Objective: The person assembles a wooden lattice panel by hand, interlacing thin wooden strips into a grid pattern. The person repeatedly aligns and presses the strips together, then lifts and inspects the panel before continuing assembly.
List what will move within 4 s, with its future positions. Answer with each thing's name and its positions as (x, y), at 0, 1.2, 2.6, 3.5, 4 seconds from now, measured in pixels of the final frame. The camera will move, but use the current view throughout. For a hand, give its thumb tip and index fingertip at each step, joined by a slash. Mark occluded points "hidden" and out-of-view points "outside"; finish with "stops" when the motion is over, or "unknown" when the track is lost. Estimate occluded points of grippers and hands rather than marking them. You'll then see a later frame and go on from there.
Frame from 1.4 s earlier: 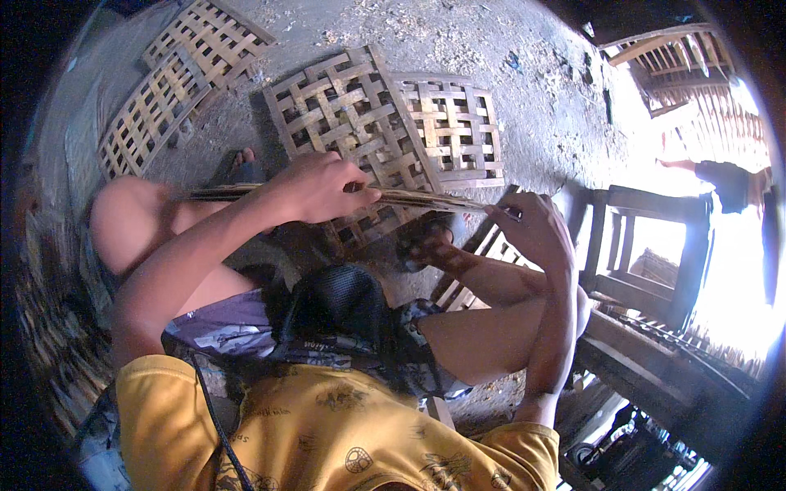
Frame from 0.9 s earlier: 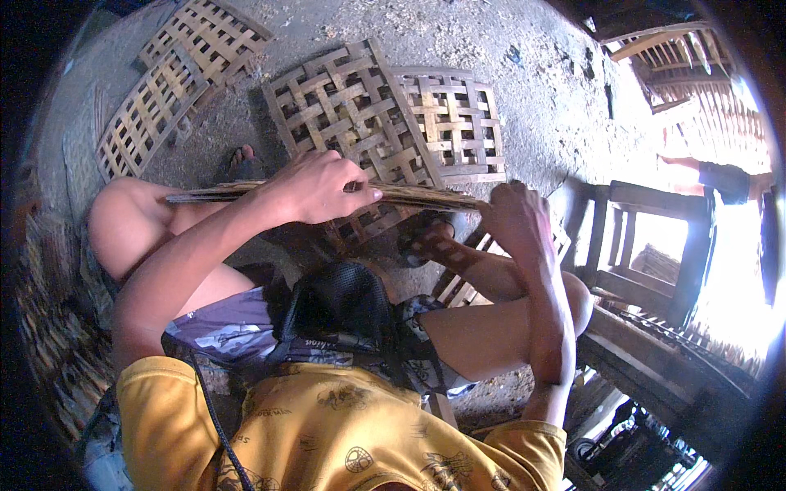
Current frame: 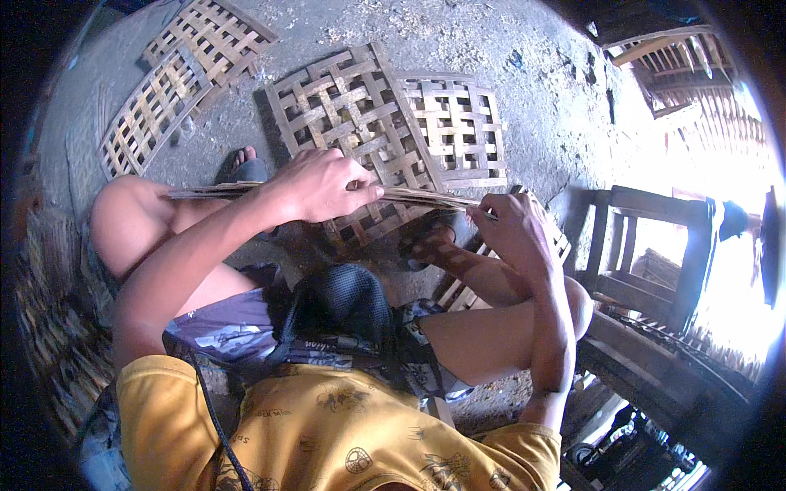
woven wooden lattice panel: (350, 193) (321, 182) (354, 108) (399, 107) (391, 106)
small thin wooden stick: (473, 209) hidden (480, 78) (464, 73) (489, 106)
left hand: (379, 193)/(361, 187) (250, 145)/(233, 126) (298, 15)/(312, 5) (368, 14)/outside (339, 1)/outside
right hand: (468, 221)/(482, 216) (477, 195)/(494, 197) (502, 102)/(498, 83) (474, 108)/(484, 83) (510, 129)/(507, 114)

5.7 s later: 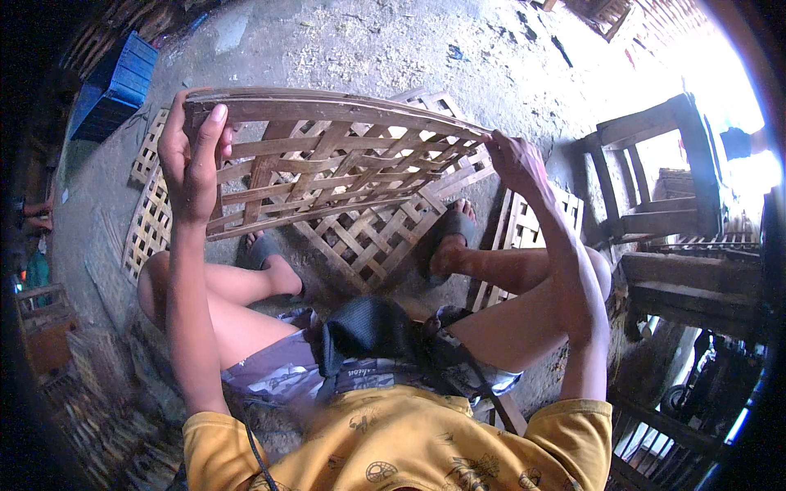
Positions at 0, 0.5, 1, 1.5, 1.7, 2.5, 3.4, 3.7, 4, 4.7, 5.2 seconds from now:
small thin wooden stick: hidden (471, 157) (468, 135) (471, 141) (474, 155) (444, 164) (446, 156) hidden hidden hidden hidden
left hand: (220, 106)/(222, 107) (219, 98)/(216, 83) (242, 100)/(224, 57) (224, 114)/(220, 87) (223, 106)/(222, 99) (223, 121)/(226, 110) (219, 119)/(224, 109) (213, 125)/(217, 118) stops
right hand: (485, 136)/(490, 141) (473, 153)/(476, 161) (474, 141)/(480, 145) (480, 151)/(481, 149) (480, 163)/(482, 160) (453, 173)/(454, 168) (445, 172)/(447, 166) (453, 158)/(456, 147) (439, 171)/(449, 161) (460, 163)/(459, 159) (456, 149)/(456, 141)

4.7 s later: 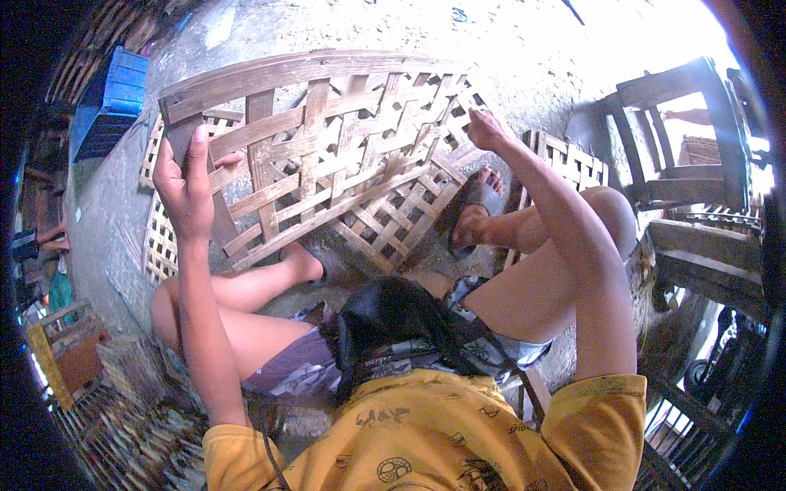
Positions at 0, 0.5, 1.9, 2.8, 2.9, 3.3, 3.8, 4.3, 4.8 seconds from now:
woven wooden lattice panel: (325, 145) (316, 146) (316, 146) (324, 148) (320, 145) (306, 143) (310, 138) stops
small thin wooden stick: hidden hidden hidden (476, 120) (465, 131) (401, 120) (349, 98) (315, 181) (313, 141)
left hand: (197, 131)/(200, 117) (191, 131)/(196, 122) (193, 133)/(194, 124) (196, 138)/(201, 128) (196, 137)/(201, 126) (210, 125)/(212, 107) (239, 103)/(230, 70) (233, 97)/(226, 69) (235, 99)/(232, 71)
right hand: (472, 129)/(471, 124) (466, 115)/(465, 106) (458, 140)/(456, 134) (469, 132)/(461, 129) (467, 134)/(459, 132) (430, 126)/(417, 123) (380, 101)/(366, 91) (348, 181)/(332, 170) (347, 146)/(336, 137)

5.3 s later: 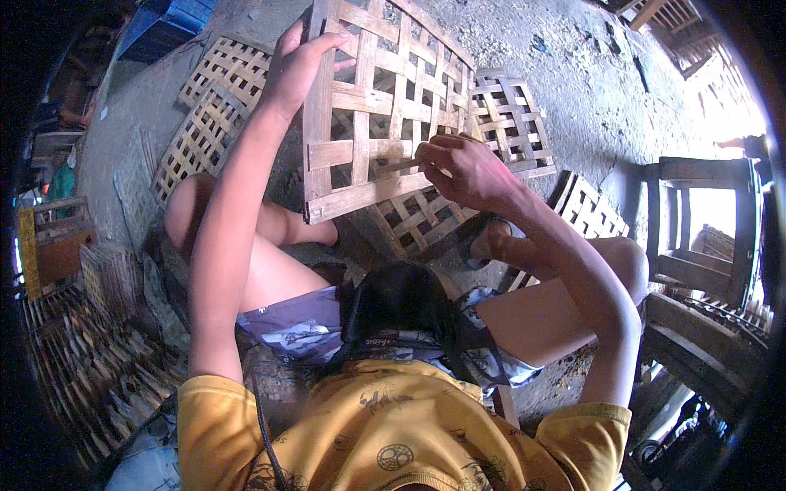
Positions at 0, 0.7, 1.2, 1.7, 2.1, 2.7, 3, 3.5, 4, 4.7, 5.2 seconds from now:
woven wooden lattice panel: (393, 104) (395, 106) (394, 107) (395, 107) (395, 108) (396, 112) (399, 112) (403, 109) (411, 108) (396, 108) (410, 106)
small thin wooden stick: (399, 166) (412, 141) (387, 170) (376, 175) (382, 175) (430, 176) (447, 175) (439, 181) (487, 175) (473, 143) (457, 110)
left hand: (332, 35)/(334, 18) (336, 38)/(341, 15) (341, 36)/(341, 11) (337, 41)/(342, 16) (332, 41)/(338, 17) (333, 40)/(339, 19) (336, 39)/(343, 15) (342, 35)/(350, 9) (341, 34)/(348, 14) (334, 40)/(340, 20) (346, 34)/(351, 19)
right hand: (427, 165)/(425, 161) (442, 145)/(434, 139) (420, 168)/(400, 158) (417, 169)/(397, 161) (420, 178)/(402, 167) (444, 185)/(447, 181) (460, 181)/(461, 172) (459, 183)/(461, 178) (493, 183)/(491, 175) (456, 207)/(452, 199) (452, 139)/(459, 131)

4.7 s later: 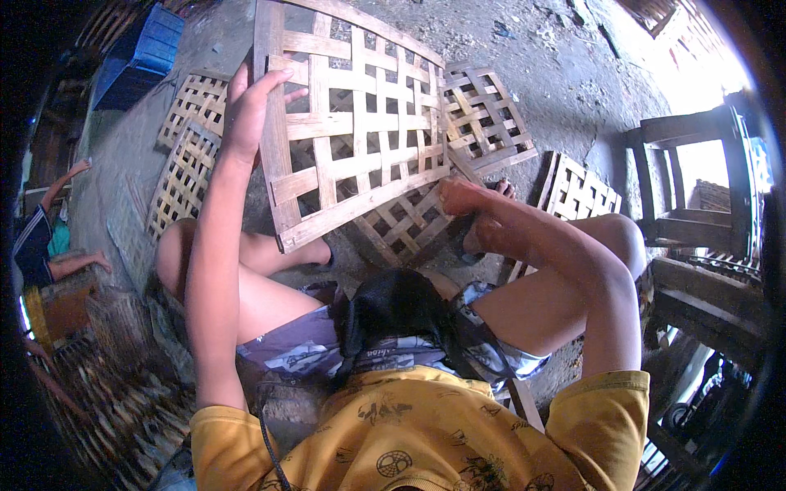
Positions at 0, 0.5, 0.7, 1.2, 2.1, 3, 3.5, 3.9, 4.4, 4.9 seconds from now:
woven wooden lattice panel: (360, 120) (370, 118) (380, 115) (568, 113) (622, 220) (569, 179) stops
woven wooden lattice panel: (400, 221) (400, 221) (400, 221) (400, 221) (400, 221) (400, 221) (353, 139) (304, 39) (369, 64) (294, 82)
small thin wooden stick: (450, 140) (427, 111) (384, 64) hidden hidden hidden hidden hidden hidden outside
left hand: (289, 64)/(293, 44) (299, 57)/(303, 40) (322, 52)/(334, 38) (444, 168)/(456, 122) (408, 114)/(416, 106) (428, 159)/(430, 154) (453, 239)/(450, 225) (463, 222)/(464, 195) (422, 96)/(415, 83) (390, 40)/(386, 26)
right hand: (445, 206)/(440, 199) (425, 141)/(433, 131) (384, 81)/(405, 72) (547, 62)/(555, 57) (529, 177)/(535, 172) (484, 227)/(489, 226) (477, 164)/(482, 159) outside outside outside

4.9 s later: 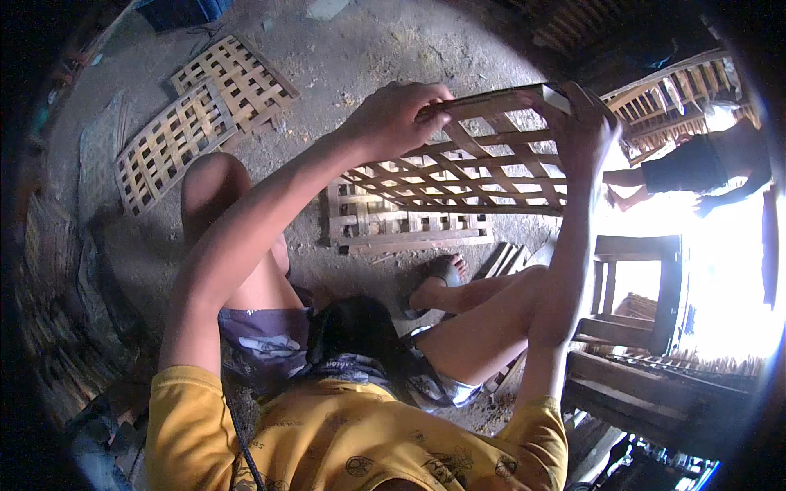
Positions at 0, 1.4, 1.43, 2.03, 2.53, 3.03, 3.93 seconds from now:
woven wooden lattice panel: (473, 160) (427, 151) (427, 153) (429, 142) (412, 149) stops
small thin wooden stick: (555, 98) (483, 113) (473, 116) (479, 115) (447, 124) (442, 131) (475, 140)
left hand: (447, 119)/(445, 104) (440, 114)/(437, 137) (437, 113)/(436, 135) (454, 120)/(450, 102) (423, 97)/(418, 81) (416, 97)/(413, 82) (428, 102)/(395, 74)
right hand: (530, 94)/(550, 86) (495, 133)/(486, 129) (482, 138)/(474, 135) (481, 141)/(480, 122) (463, 145)/(460, 125) (459, 154)/(452, 134) (477, 156)/(486, 143)

